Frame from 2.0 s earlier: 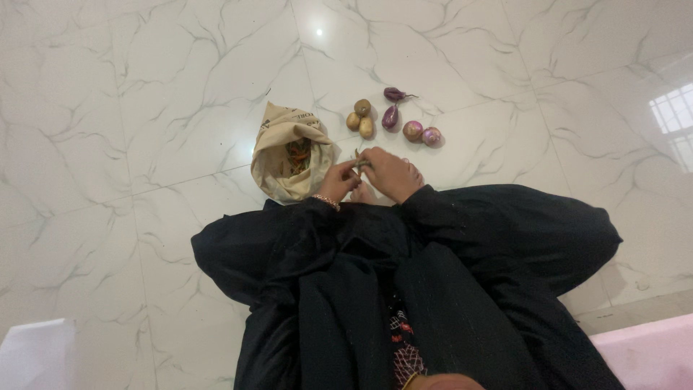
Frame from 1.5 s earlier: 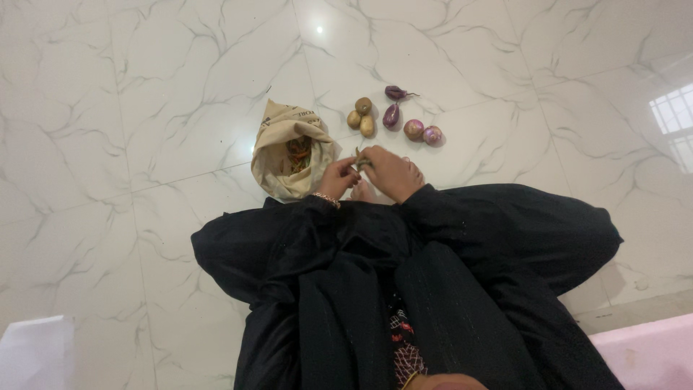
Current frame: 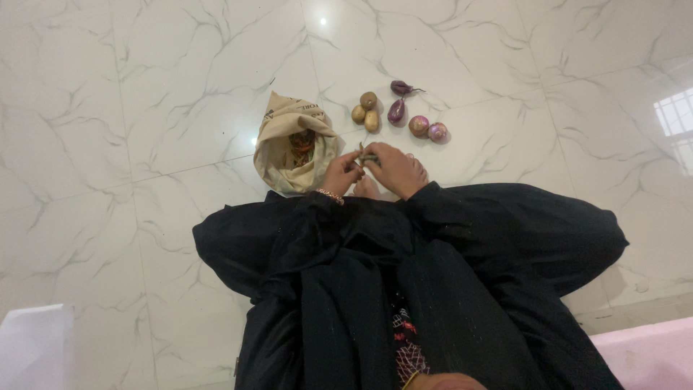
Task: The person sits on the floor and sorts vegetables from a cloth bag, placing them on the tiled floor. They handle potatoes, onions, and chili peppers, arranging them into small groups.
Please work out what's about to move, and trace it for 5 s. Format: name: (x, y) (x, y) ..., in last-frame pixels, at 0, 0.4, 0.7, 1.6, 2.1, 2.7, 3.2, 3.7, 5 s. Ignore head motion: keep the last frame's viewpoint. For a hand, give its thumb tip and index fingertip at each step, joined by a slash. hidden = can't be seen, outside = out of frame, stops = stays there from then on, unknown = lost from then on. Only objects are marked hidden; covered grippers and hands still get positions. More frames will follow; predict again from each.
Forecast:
small folded grey-green cloth: (369, 158) (373, 154) (364, 165) (370, 167) (363, 185) (365, 187) (363, 182) (367, 174) (361, 167)
yellow-orange chili pepper: hidden hidden hidden hidden hidden hidden hidden (276, 139) (349, 163)
left hand: (361, 170)/(364, 152) (363, 172)/(366, 154) (357, 166)/(360, 151) (350, 160)/(349, 158) (361, 156)/(363, 154) (306, 146)/(305, 129) (288, 137)/(289, 136) (280, 144)/(275, 141) (353, 170)/(350, 165)
right hand: (367, 163)/(367, 154) (367, 159)/(369, 152) (361, 170)/(360, 161) (370, 171)/(366, 163) (366, 190)/(359, 183) (366, 188)/(366, 185) (366, 183)/(363, 180) (368, 178)/(365, 171) (355, 172)/(357, 165)

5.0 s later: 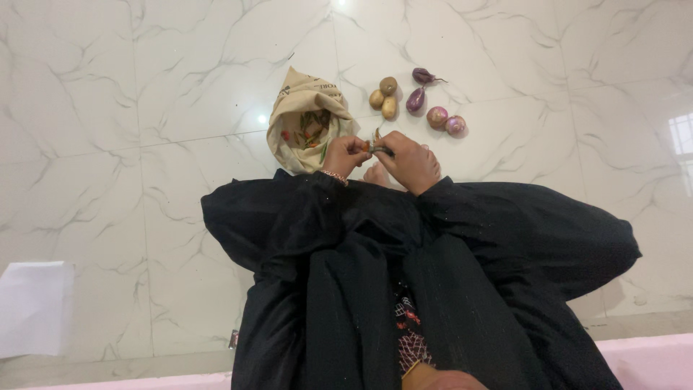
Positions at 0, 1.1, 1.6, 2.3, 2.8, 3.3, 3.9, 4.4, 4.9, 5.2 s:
small folded grey-green cloth: (382, 151) (388, 145) (390, 143) (379, 155) (376, 155) (376, 154) (379, 150) (381, 151) (376, 154) (394, 141)
yellow-orange chili pepper: (367, 146) (378, 154) (379, 155) (374, 146) (376, 142) (376, 140) (375, 143) (376, 141) (372, 144) (381, 153)
left hand: (370, 154)/(367, 149) (378, 162)/(383, 160) (373, 166)/(382, 154) (372, 161)/(379, 140) (372, 157)/(374, 134) (370, 156)/(374, 132) (373, 156)/(377, 132) (373, 157)/(376, 132) (374, 154)/(379, 141) (377, 161)/(385, 148)
right hand: (376, 155)/(378, 148) (382, 149)/(384, 141) (383, 147)/(384, 138) (374, 157)/(374, 150) (372, 159)/(372, 149) (373, 158)/(373, 150) (378, 156)/(377, 148) (377, 155)/(376, 148) (374, 159)/(373, 151) (386, 145)/(386, 137)

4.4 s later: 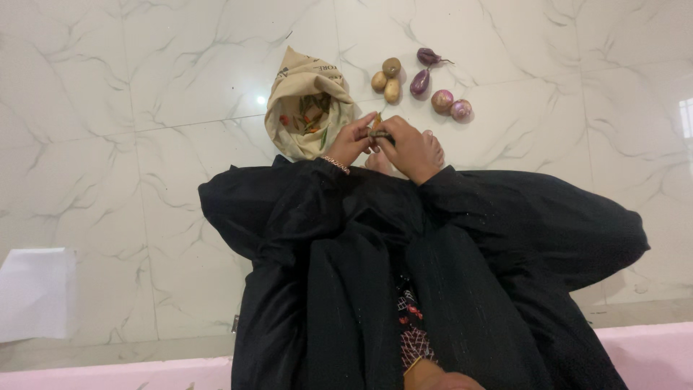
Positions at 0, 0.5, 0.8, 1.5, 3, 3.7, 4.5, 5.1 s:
small folded grey-green cloth: (382, 135) (377, 138) (397, 124) (379, 139) (396, 123) (382, 121) (384, 119) (387, 115)
left hand: (374, 141)/(378, 114) (375, 137)/(380, 123) (378, 144)/(386, 131) (374, 140)/(382, 120) (376, 68)/(376, 61) (393, 65)/(389, 53) (394, 63)/(394, 58) (328, 113)/(326, 107)
right hand: (379, 139)/(378, 132) (375, 144)/(374, 135) (388, 128)/(387, 120) (378, 143)/(374, 133) (389, 125)/(391, 119) (375, 124)/(376, 116) (376, 123)/(378, 115) (379, 118)/(382, 108)

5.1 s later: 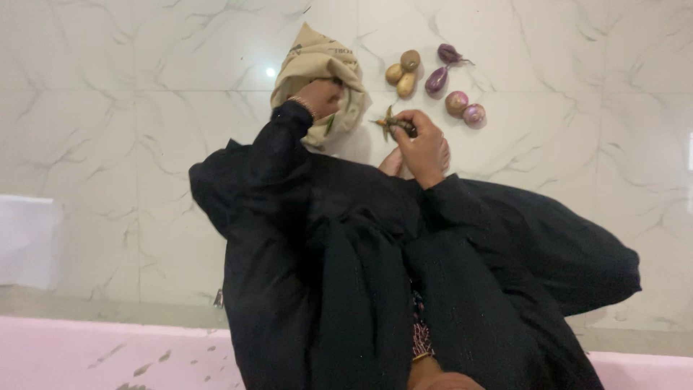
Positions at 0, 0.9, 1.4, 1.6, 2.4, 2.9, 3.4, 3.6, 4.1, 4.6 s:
small folded grey-green cloth: (403, 126) (395, 129) (397, 123) (389, 136) (405, 124) (409, 126) (393, 139) (411, 124) stops
curved green chili pepper: (330, 125) (366, 131) (390, 136) (385, 131) (390, 125) (394, 130) (389, 136) (394, 133) stops
left hand: (338, 104)/(337, 97) (340, 110)/(334, 107) (378, 132)/(378, 129) (380, 130)/(378, 126) (379, 127)/(374, 123) (384, 137)/(387, 129) (381, 137)/(390, 128) (384, 143)/(393, 133) stops
right hand: (393, 128)/(398, 118) (387, 133)/(391, 122) (399, 121)/(399, 111) (384, 136)/(384, 126) (401, 127)/(402, 118) (407, 128)/(406, 119) (391, 143)/(393, 136) (406, 126)/(410, 121) (407, 124)/(409, 117) (410, 124)/(410, 111)

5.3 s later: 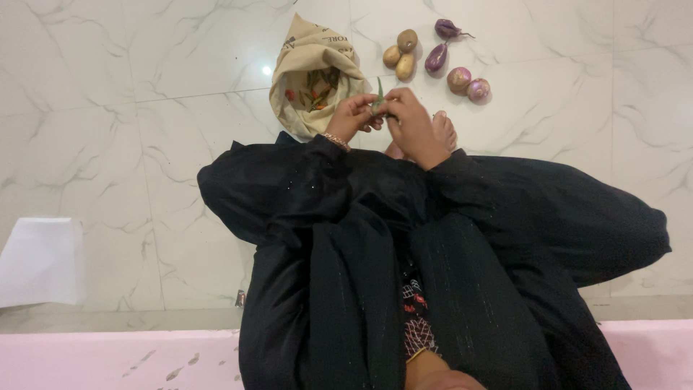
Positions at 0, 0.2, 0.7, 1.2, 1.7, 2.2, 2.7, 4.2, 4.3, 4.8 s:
small folded grey-green cloth: (380, 106) (391, 98) (393, 96) (395, 98) (394, 98) (395, 96) (391, 103) (383, 118) (382, 114) (391, 112)
curved green chili pepper: (380, 93) (386, 112) (387, 112) (386, 112) (387, 114) (391, 114) (388, 112) (382, 119) stops
left hand: (372, 112)/(379, 101) (379, 119)/(387, 109) (380, 121)/(389, 110) (380, 119)/(387, 106) (382, 122)/(389, 102) (385, 126)/(390, 98) (384, 124)/(390, 94) (378, 119)/(381, 119) (380, 115)/(385, 112) (379, 110)/(375, 81)
right hand: (389, 118)/(381, 109) (403, 106)/(394, 97) (399, 103)/(395, 97) (396, 103)/(398, 84) (396, 106)/(400, 87) (398, 106)/(400, 88) (394, 111)/(395, 96) (388, 122)/(388, 110) stops

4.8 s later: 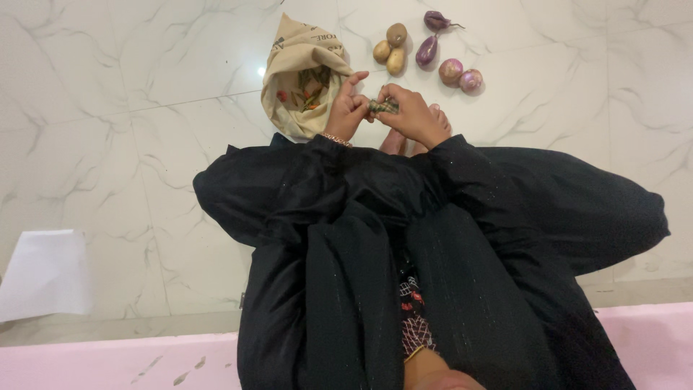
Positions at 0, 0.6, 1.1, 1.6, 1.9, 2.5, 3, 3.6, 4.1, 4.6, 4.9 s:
small folded grey-green cloth: (382, 106) (406, 82) (405, 81) (399, 81) (399, 84) (395, 84) (392, 89) (379, 102) (380, 95) (379, 95) (401, 83)
curved green chili pepper: (369, 109) (376, 105) (372, 102) (378, 107) (382, 109) (389, 115) stops
dark olive chili pepper: hidden hidden hidden hidden hidden hidden hidden (373, 87) (372, 78) (378, 79) (393, 94)
left hand: (370, 104)/(365, 75) (369, 100)/(374, 92) (368, 107)/(371, 88) (372, 132)/(378, 126) (373, 126)/(386, 106) (313, 90)/(308, 72) (316, 78)/(312, 71) (372, 100)/(378, 88) (372, 95)/(376, 81) (375, 102)/(380, 84) (390, 105)/(394, 93)
right hand: (377, 114)/(382, 100) (398, 88)/(407, 74) (396, 86)/(404, 73) (393, 88)/(401, 73) (391, 91)/(400, 76) (386, 93)/(394, 79) (386, 97)/(390, 84) (374, 110)/(377, 97) (380, 102)/(380, 90) (380, 103)/(379, 90) (397, 89)/(399, 75)

